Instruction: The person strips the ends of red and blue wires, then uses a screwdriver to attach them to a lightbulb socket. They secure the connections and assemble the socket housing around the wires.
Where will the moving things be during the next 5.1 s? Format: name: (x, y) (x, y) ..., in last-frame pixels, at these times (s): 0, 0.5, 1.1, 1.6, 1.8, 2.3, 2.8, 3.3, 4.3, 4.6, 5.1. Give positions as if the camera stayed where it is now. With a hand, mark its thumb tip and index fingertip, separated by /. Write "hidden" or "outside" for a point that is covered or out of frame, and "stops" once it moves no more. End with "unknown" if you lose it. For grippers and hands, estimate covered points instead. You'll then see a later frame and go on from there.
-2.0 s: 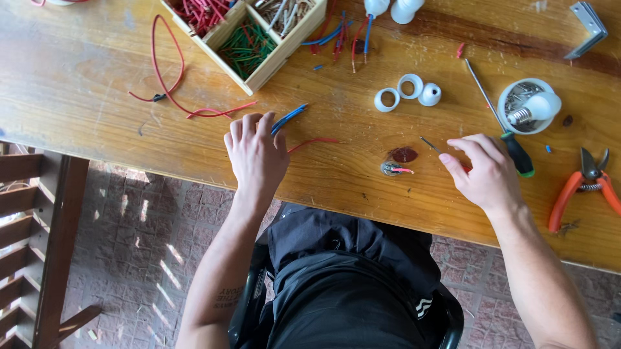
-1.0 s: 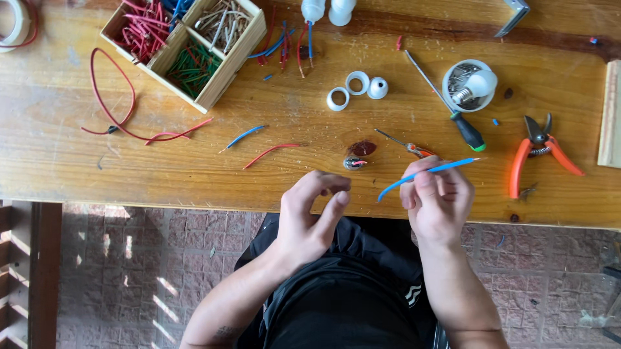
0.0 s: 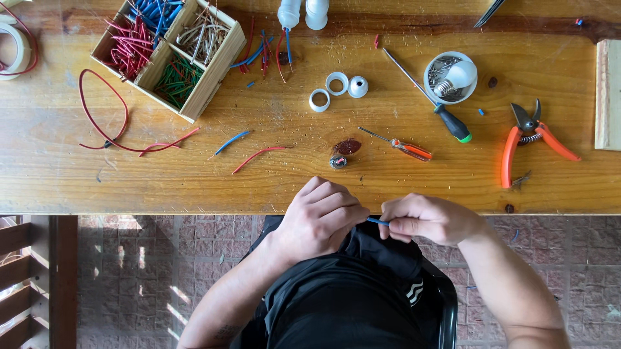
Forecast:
long blue wire with stripped ends: (384, 223) (374, 211) (371, 206) (374, 199) (370, 198) (369, 183) (392, 163) (377, 153) (379, 159) (389, 150) (358, 146)
left hand: (363, 215)/(365, 215) (366, 211)/(355, 213) (352, 204)/(355, 217) (359, 201)/(359, 204) (354, 197)/(354, 198) (329, 188)/(337, 197) (329, 177)/(318, 153) (338, 172)/(334, 152) (338, 172)/(334, 153) (338, 175)/(334, 151) (340, 171)/(339, 153)
right hand: (392, 220)/(377, 237) (379, 213)/(379, 210) (380, 199)/(381, 201) (379, 192)/(383, 197) (379, 193)/(379, 197) (384, 226)/(382, 223) (362, 163)/(358, 162) (351, 156)/(349, 156) (353, 159)/(350, 156) (357, 154)/(356, 152) (393, 150)/(406, 128)

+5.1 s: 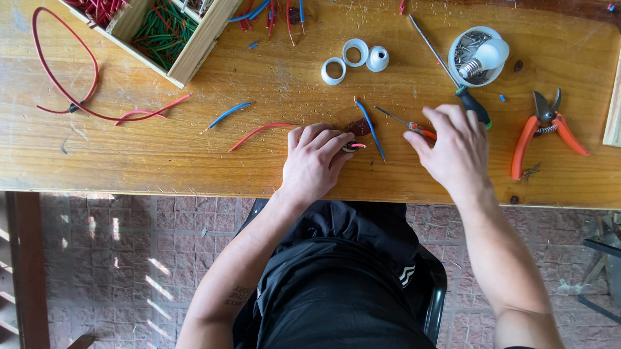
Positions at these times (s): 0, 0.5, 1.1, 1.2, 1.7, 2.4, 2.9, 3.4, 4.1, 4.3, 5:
long blue wire with stripped ends: (372, 129) (372, 129) (372, 129) (372, 129) (372, 129) (372, 129) (372, 129) (375, 124) (392, 129) (391, 126) (436, 157)
small orange screwdriver: (411, 126) (409, 150) (404, 151) (404, 150) (403, 151) (404, 152) (416, 122) (407, 125) stops
left hand: (351, 154)/(352, 134) (354, 154)/(353, 134) (354, 153)/(354, 134) (354, 153)/(354, 135) (356, 154)/(356, 135) (355, 155)/(357, 136) (354, 153)/(351, 135) (352, 154)/(350, 135) (350, 155)/(349, 135) (350, 155)/(349, 135) (362, 187)/(362, 188)
right hand: (409, 134)/(426, 111) (416, 153)/(412, 148) (412, 152)/(407, 148) (413, 152)/(408, 149) (410, 155)/(406, 148) (404, 158)/(403, 148) (412, 129)/(414, 116) (388, 141)/(387, 145) (367, 138)/(366, 135) (367, 137)/(366, 135) (398, 161)/(403, 160)

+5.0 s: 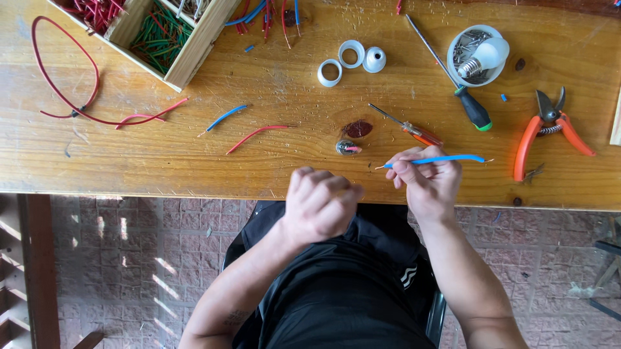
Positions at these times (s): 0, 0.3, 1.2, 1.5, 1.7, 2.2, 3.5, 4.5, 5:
long blue wire with stripped ends: (434, 160) (433, 177) (429, 184) (395, 142) (394, 138) (386, 141) (382, 161) (371, 140) (371, 136)
left hand: (358, 190)/(357, 191) (373, 188)/(377, 189) (355, 193)/(356, 193) (346, 165)/(336, 135) (350, 163)/(344, 136) (347, 160)/(343, 139) stops
right hand: (395, 163)/(401, 163) (392, 179)/(397, 179) (392, 188)/(385, 182) (368, 145)/(369, 143) (365, 143)/(366, 142) (360, 143)/(361, 142) (354, 151)/(352, 148) (354, 150)/(351, 144) (365, 146)/(359, 136)

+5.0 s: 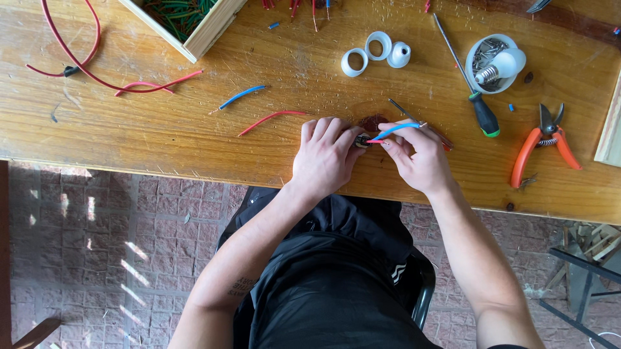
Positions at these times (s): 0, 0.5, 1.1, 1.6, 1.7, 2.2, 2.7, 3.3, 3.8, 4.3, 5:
long blue wire with stripped ends: (394, 129) (460, 115) (440, 169) (441, 177) (440, 180) (481, 181) (443, 177) (423, 177) (409, 141) (399, 145) (399, 145)
small orange screwdriver: (422, 125) (422, 125) (422, 125) (422, 125) (422, 125) (422, 125) (422, 125) (422, 125) (422, 125) (422, 125) (430, 144)
left hand: (363, 150)/(360, 130) (363, 150)/(360, 129) (406, 189)/(408, 178) (405, 191)/(403, 188) (403, 189)/(401, 188) (359, 171)/(359, 174) (405, 188)/(406, 184) (377, 183)/(376, 184) (360, 154)/(359, 127) (365, 148)/(368, 130) (367, 149)/(371, 130)
right hand: (385, 138)/(380, 127) (427, 129)/(423, 122) (407, 177)/(403, 171) (407, 183)/(401, 179) (408, 183)/(402, 180) (444, 178)/(436, 175) (408, 179)/(399, 179) (403, 179)/(391, 178) (404, 160)/(414, 169) (472, 115)/(495, 105) (432, 148)/(430, 136)

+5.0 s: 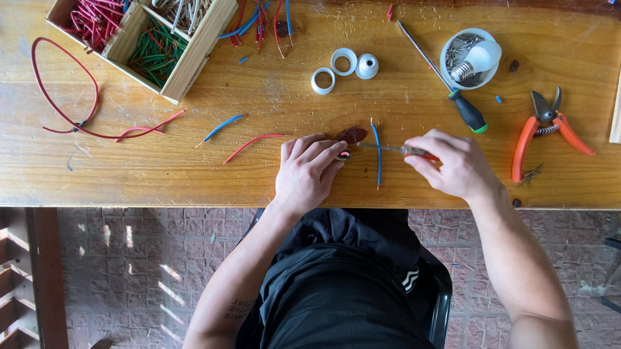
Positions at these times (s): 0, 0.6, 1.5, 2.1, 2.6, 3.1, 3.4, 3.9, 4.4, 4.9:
small orange screwdriver: (406, 149) (400, 159) (401, 158) (399, 156) (397, 156) (401, 157) (405, 123) (396, 136) stops
large black and green screwdriver: (444, 80) (444, 80) (444, 80) (444, 80) (444, 80) (444, 80) (444, 80) (458, 93) (435, 165) (413, 162)
right hand: (408, 154)/(404, 142) (403, 162)/(399, 155) (404, 161)/(401, 156) (398, 162)/(398, 152) (389, 163)/(389, 154) (402, 161)/(400, 161) (404, 130)/(404, 117) (488, 129)/(515, 112) (522, 195)/(529, 157) (493, 183)/(492, 156)

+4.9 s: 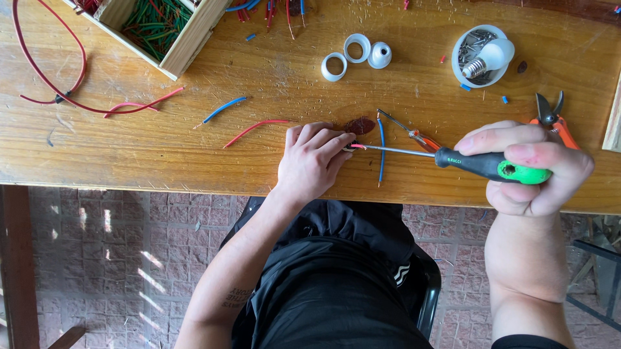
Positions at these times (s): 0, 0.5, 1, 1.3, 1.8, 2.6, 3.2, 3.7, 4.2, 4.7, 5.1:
long blue wire with stripped ends: (382, 148) (382, 148) (382, 148) (382, 148) (382, 148) (441, 147) (393, 137) (389, 133) (385, 149) (388, 160) (382, 161)
large black and green screwdriver: (435, 156) (406, 163) (476, 155) (470, 102) (430, 101) stops
right hand: (521, 182)/(520, 155) (448, 216)/(450, 167) (542, 191)/(576, 156) (500, 135)/(527, 126) (411, 138)/(400, 141) (450, 153)/(444, 143) (387, 139)/(391, 135) (386, 134)/(390, 130) (375, 146)/(380, 143) (360, 149)/(360, 148) (357, 146)/(358, 144)

